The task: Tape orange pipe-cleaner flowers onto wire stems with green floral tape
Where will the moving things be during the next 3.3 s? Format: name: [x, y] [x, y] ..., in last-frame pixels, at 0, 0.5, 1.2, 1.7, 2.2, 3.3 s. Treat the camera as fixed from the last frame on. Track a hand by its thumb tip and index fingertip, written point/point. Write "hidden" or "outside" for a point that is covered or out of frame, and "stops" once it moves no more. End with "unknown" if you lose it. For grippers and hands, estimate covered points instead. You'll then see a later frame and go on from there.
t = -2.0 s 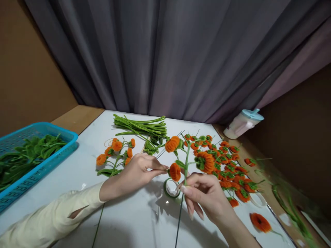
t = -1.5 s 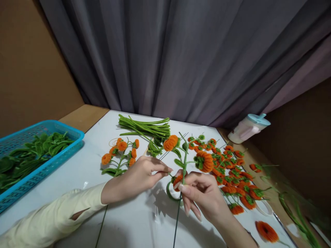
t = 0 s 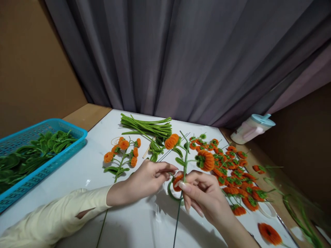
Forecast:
wire stem with orange flowers and leaves: [185, 167] [180, 166] [177, 175] [178, 183] [179, 180] [178, 171]
orange pipe-cleaner flower head: [178, 180] [175, 179] [178, 164] [184, 171] [177, 169] [173, 161]
left hand: [165, 173]/[177, 171] [165, 175]/[165, 187] [173, 165]/[197, 154] [173, 170]/[198, 165] [172, 181]/[176, 158] [183, 172]/[178, 170]
right hand: [179, 182]/[181, 193] [176, 181]/[177, 192] [173, 181]/[171, 190] [177, 181]/[173, 180] [179, 180]/[178, 183] [177, 177]/[183, 188]

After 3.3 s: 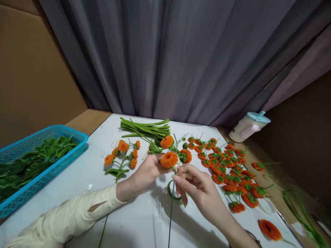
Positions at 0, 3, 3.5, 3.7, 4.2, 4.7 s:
wire stem with orange flowers and leaves: [174, 169] [179, 180] [182, 180] [185, 180] [187, 178] [184, 174]
orange pipe-cleaner flower head: [169, 160] hidden [193, 167] [194, 168] [196, 172] [180, 167]
right hand: [173, 175]/[179, 184] [176, 180]/[181, 197] [182, 183]/[181, 196] [190, 189]/[180, 192] [188, 190]/[181, 185] [185, 187]/[183, 186]

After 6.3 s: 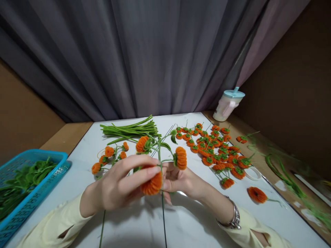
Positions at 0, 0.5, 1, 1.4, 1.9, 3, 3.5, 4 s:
wire stem with orange flowers and leaves: [161, 167] [162, 159] [163, 163] [161, 167] [157, 169] [152, 171] [159, 170] [161, 165]
orange pipe-cleaner flower head: [151, 183] [151, 185] [158, 171] [172, 174] [164, 166] [163, 174] [168, 170] [170, 164]
left hand: [149, 184]/[160, 176] [155, 190]/[158, 170] [158, 174]/[159, 167] [161, 174]/[159, 181] [161, 177]/[160, 180] [160, 186]/[152, 184] [164, 180]/[158, 174] [161, 175]/[162, 175]
right hand: [162, 187]/[162, 184] [158, 188]/[165, 182] [160, 183]/[164, 179] [160, 183]/[160, 181] [157, 185]/[160, 189] [157, 189]/[170, 210] [162, 187]/[160, 195] [159, 178]/[162, 188]

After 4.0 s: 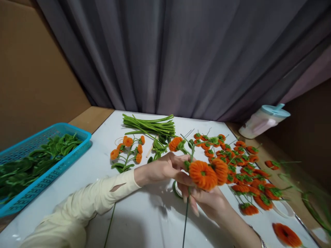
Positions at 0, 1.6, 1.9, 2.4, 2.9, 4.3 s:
wire stem with orange flowers and leaves: [190, 172] [185, 170] [195, 173] [182, 171] [186, 177] [186, 174]
orange pipe-cleaner flower head: [203, 175] [205, 149] [222, 157] [185, 150] [203, 176] [199, 170]
right hand: [191, 187]/[186, 197] [183, 192]/[180, 203] [192, 193]/[186, 207] [182, 188]/[181, 205] [183, 199]/[180, 215] [185, 191]/[187, 210]

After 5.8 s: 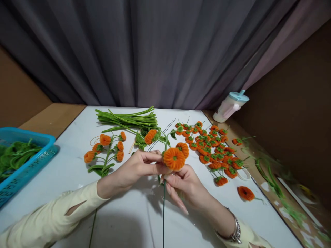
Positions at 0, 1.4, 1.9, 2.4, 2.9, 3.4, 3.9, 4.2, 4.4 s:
wire stem with orange flowers and leaves: [165, 164] hidden hidden hidden [160, 158] [164, 161] [166, 163] [172, 170] [172, 172]
orange pipe-cleaner flower head: [174, 158] hidden hidden hidden [163, 153] [154, 159] [190, 164] [202, 179] [205, 181]
left hand: [170, 170]/[169, 173] [100, 146]/[103, 141] [100, 143]/[103, 139] [99, 140]/[102, 136] [152, 169]/[151, 169] [170, 172]/[158, 179] [171, 181]/[173, 169] [170, 174]/[167, 177] [170, 176]/[169, 174]

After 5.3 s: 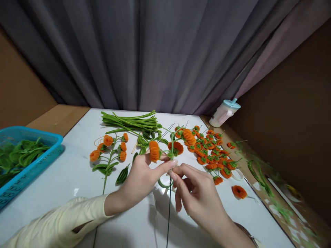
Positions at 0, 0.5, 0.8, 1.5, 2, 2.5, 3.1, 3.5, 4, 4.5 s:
orange pipe-cleaner flower head: [189, 138] [178, 136] [171, 135] [168, 151] [166, 154] [167, 152] [161, 152] [161, 151] [169, 152] [160, 153]
left hand: [175, 160]/[170, 163] [178, 161]/[176, 168] [179, 163]/[177, 167] [177, 162]/[176, 168] [172, 162]/[170, 171] [176, 162]/[175, 165] [178, 162]/[178, 172] [178, 162]/[176, 172] [164, 159]/[167, 159] [169, 167]/[161, 168]
right hand: [171, 172]/[173, 187] [170, 173]/[174, 186] [170, 171]/[178, 185] [170, 170]/[172, 183] [168, 170]/[174, 186] [168, 171]/[174, 189] [171, 169]/[166, 182] [171, 173]/[163, 180] [171, 171]/[171, 181] [168, 173]/[169, 183]

